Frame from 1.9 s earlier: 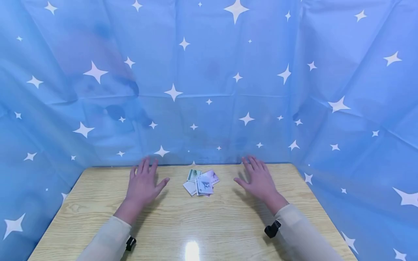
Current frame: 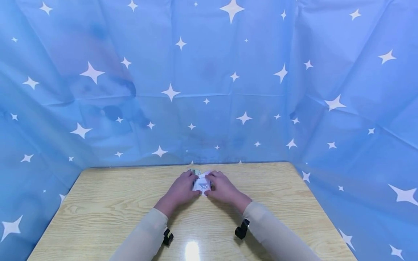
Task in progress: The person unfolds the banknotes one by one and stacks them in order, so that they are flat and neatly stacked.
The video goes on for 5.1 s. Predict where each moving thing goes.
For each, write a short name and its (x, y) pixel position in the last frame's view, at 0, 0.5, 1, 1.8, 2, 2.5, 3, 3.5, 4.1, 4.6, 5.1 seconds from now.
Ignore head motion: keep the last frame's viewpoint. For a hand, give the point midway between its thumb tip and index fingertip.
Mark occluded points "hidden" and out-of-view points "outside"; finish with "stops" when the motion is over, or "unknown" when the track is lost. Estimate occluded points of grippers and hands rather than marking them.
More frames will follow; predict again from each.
left hand: (205, 185) (205, 186) (204, 184) (204, 180) (203, 177) (201, 176) (205, 187) (207, 182) (204, 176) (203, 180) (207, 188)
right hand: (209, 185) (209, 186) (210, 185) (212, 181) (213, 180) (214, 182) (216, 177) (213, 179) (211, 187) (214, 184) (215, 181)

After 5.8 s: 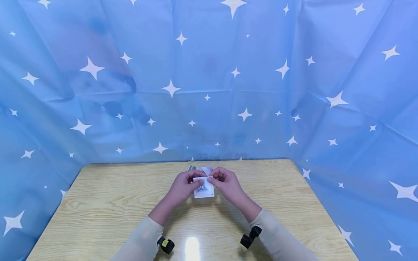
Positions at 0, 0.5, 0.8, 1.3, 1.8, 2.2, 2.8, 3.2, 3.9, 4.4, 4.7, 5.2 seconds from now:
blue 10-yuan banknote: (204, 187) (203, 188) (203, 189) (203, 188) (203, 188) (204, 188) (209, 186) (205, 188) (205, 193) (206, 195) (205, 199) (205, 203)
left hand: (210, 179) (210, 180) (211, 180) (209, 179) (208, 180) (207, 180) (204, 180) (202, 181) (199, 185) (198, 188) (198, 191) (198, 195)
right hand: (213, 178) (213, 179) (213, 179) (213, 178) (214, 179) (215, 177) (221, 175) (224, 176) (225, 182) (224, 185) (224, 188) (223, 192)

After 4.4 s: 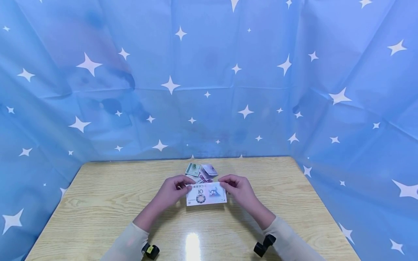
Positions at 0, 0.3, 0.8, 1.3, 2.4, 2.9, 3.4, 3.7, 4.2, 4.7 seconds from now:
blue 10-yuan banknote: (206, 194) (206, 197) (205, 201) (204, 205) stops
left hand: (198, 187) (198, 189) (198, 193) (197, 198) (196, 201) (197, 201) (197, 195) (200, 180) (211, 167) (211, 171)
right hand: (225, 183) (224, 187) (223, 190) (221, 197) (221, 199) (222, 199) (224, 193) (225, 182) (221, 170) (215, 169)

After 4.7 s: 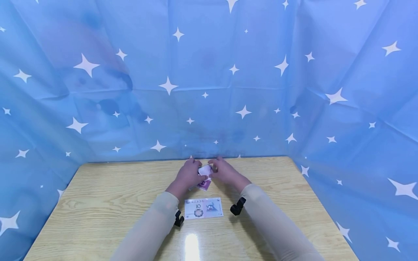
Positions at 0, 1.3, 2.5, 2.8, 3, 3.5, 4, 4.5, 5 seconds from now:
purple 5-yuan banknote: (206, 171) (208, 172) (205, 171) (207, 172) (208, 175) (207, 179) (203, 175) (207, 175) (206, 180)
right hand: (214, 169) (216, 167) (217, 171) (217, 168) (217, 168) (214, 171) (214, 178) (217, 173) (214, 176)

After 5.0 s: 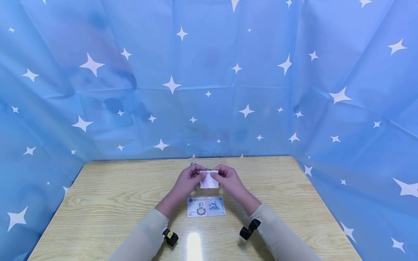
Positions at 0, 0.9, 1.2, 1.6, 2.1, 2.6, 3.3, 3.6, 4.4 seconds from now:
purple 5-yuan banknote: (209, 179) (206, 180) (206, 181) (206, 182) (206, 182) (207, 181) (208, 183) (208, 184) (206, 190)
left hand: (211, 174) (209, 174) (209, 174) (211, 173) (211, 174) (209, 175) (205, 178) (203, 179) (199, 184)
right hand: (216, 174) (218, 174) (218, 175) (216, 176) (216, 176) (220, 174) (225, 174) (226, 175) (226, 183)

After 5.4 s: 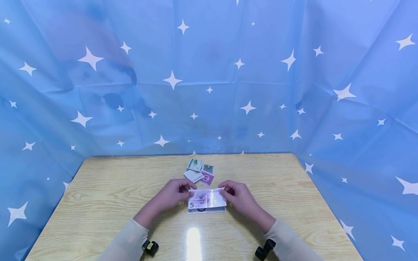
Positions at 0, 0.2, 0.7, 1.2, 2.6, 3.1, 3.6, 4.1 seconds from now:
left hand: (199, 193) (199, 196) (199, 197) (199, 198) (198, 198) (198, 197) (197, 188) (199, 163)
right hand: (224, 191) (224, 192) (223, 194) (223, 196) (224, 196) (223, 196) (223, 188) (210, 165)

